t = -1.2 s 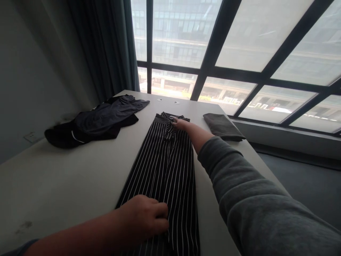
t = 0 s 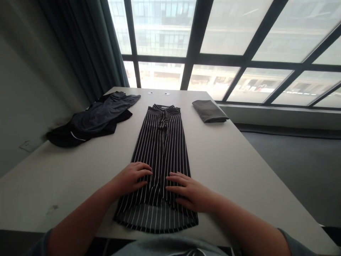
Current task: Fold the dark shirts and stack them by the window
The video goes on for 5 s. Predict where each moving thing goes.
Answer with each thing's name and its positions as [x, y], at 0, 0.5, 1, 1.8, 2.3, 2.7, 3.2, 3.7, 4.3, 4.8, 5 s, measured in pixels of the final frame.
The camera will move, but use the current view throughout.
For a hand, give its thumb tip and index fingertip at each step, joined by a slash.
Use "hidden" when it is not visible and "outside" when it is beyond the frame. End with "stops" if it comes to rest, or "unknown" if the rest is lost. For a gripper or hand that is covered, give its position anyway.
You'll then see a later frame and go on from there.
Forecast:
black shirt with white stripes: [160, 158] [160, 158] [161, 161] [163, 159] [165, 154] [165, 156] [164, 158] [165, 155] [165, 164] [164, 167] [165, 167]
left hand: [145, 180]/[152, 174] [128, 172]/[141, 166] [134, 166]/[140, 164] [122, 200]/[139, 196] [129, 186]/[135, 178] [127, 195]/[139, 195] [130, 200]/[138, 203] [120, 186]/[123, 186] [122, 227]/[128, 215] [123, 220]/[127, 223] [121, 207]/[124, 209]
right hand: [176, 199]/[165, 187] [194, 179]/[178, 173] [185, 196]/[170, 188] [188, 200]/[178, 201] [196, 188]/[185, 191] [196, 187]/[186, 192] [195, 199]/[189, 205] [198, 192]/[198, 197] [204, 215]/[198, 220] [205, 218]/[199, 219] [208, 214]/[205, 217]

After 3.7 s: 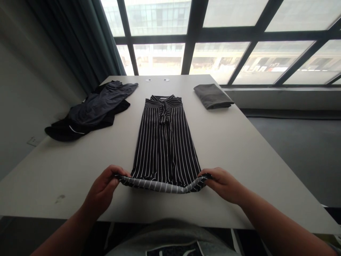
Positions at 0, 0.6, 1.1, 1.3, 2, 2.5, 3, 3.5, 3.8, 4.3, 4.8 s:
black shirt with white stripes: [164, 144] [164, 154] [164, 156] [165, 156] [165, 137] [165, 137] [164, 137] [167, 146] [169, 156] [170, 161] [170, 162]
left hand: [120, 177]/[123, 176] [126, 213]/[131, 202] [126, 208]/[130, 210] [122, 196]/[125, 198] [138, 138]/[136, 140] [143, 140]/[144, 136] [159, 156]/[161, 145] [163, 172]/[166, 157] [162, 186]/[166, 168] [151, 116]/[148, 111] [155, 111]/[153, 106]
right hand: [199, 180]/[199, 185] [205, 201]/[199, 206] [206, 204]/[201, 205] [209, 200]/[206, 203] [188, 138]/[189, 142] [185, 141]/[183, 135] [169, 157]/[169, 143] [175, 171]/[175, 154] [180, 185]/[179, 165] [187, 122]/[184, 118] [185, 108]/[184, 106]

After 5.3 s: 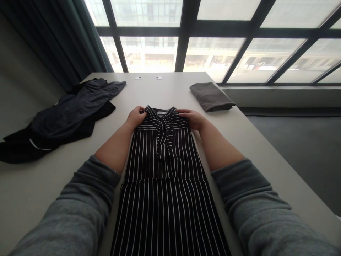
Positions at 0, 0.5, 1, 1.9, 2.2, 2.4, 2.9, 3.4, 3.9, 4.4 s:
black shirt with white stripes: [165, 178] [165, 177] [166, 182] [167, 196] stops
left hand: [146, 113]/[144, 110] [150, 114]/[147, 105] [144, 114]/[142, 106] [154, 164]/[162, 148] [154, 172]/[162, 157] [154, 144]/[155, 135] [149, 140]/[149, 131] [159, 174]/[159, 152] outside/[127, 251] [114, 252]/[128, 245]
right hand: [179, 115]/[176, 111] [178, 112]/[175, 109] [186, 114]/[184, 108] [183, 155]/[174, 148] [188, 169]/[177, 167] [178, 147]/[176, 137] [177, 142]/[181, 130] [174, 172]/[168, 151] outside/[200, 244] [225, 249]/[209, 242]

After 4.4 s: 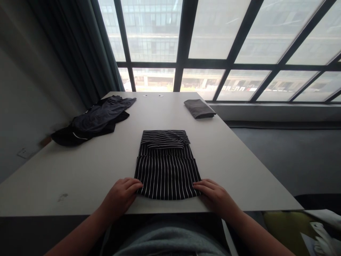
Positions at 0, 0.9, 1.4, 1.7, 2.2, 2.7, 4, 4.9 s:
black shirt with white stripes: [167, 165] [167, 147] [166, 149] [165, 149] [165, 149] [165, 149] [162, 151] [166, 96]
left hand: [135, 191]/[144, 187] [139, 132]/[140, 133] [143, 136]/[143, 137] [149, 136]/[148, 133] [158, 141]/[157, 135] [151, 138]/[150, 135] [153, 137]/[151, 140] [137, 138]/[136, 141]
right hand: [203, 191]/[193, 187] [192, 132]/[189, 133] [184, 136]/[185, 137] [180, 135]/[181, 131] [170, 141]/[174, 135] [179, 139]/[182, 134] [179, 143]/[172, 137] [173, 87]/[170, 77]

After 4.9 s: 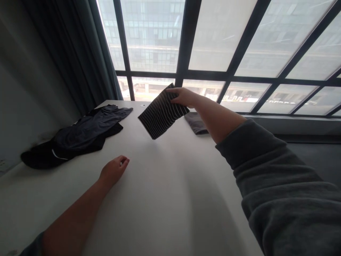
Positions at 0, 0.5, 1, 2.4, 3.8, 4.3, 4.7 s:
black shirt with white stripes: [163, 112] [186, 117] [201, 120] stops
left hand: [127, 160]/[127, 162] [128, 161]/[127, 163] [128, 162]/[128, 163] [122, 159]/[122, 159] [127, 161]/[126, 159] [112, 150]/[113, 147] [92, 141]/[89, 137]

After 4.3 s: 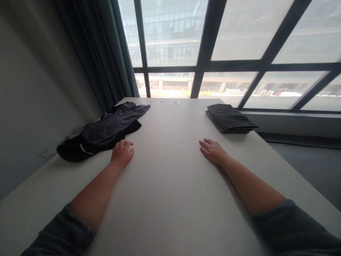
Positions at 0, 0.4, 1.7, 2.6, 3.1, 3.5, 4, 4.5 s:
dark grey polo shirt with white-trimmed collar: [112, 124] [112, 123] [204, 161] [195, 168] [193, 164] [184, 170] [187, 172] [175, 167]
left hand: [131, 149]/[131, 145] [112, 138]/[109, 134] [171, 189]/[172, 179] [176, 194]/[172, 175] [169, 175]/[171, 171] [161, 176]/[167, 167] [166, 181]/[169, 164] [147, 154]/[153, 149]
right hand: [200, 148]/[198, 141] [191, 153]/[191, 145] [200, 169]/[198, 169] [186, 183]/[178, 172] [187, 179]/[182, 180] [210, 169]/[206, 173] [189, 182]/[184, 174] [211, 166]/[211, 165]

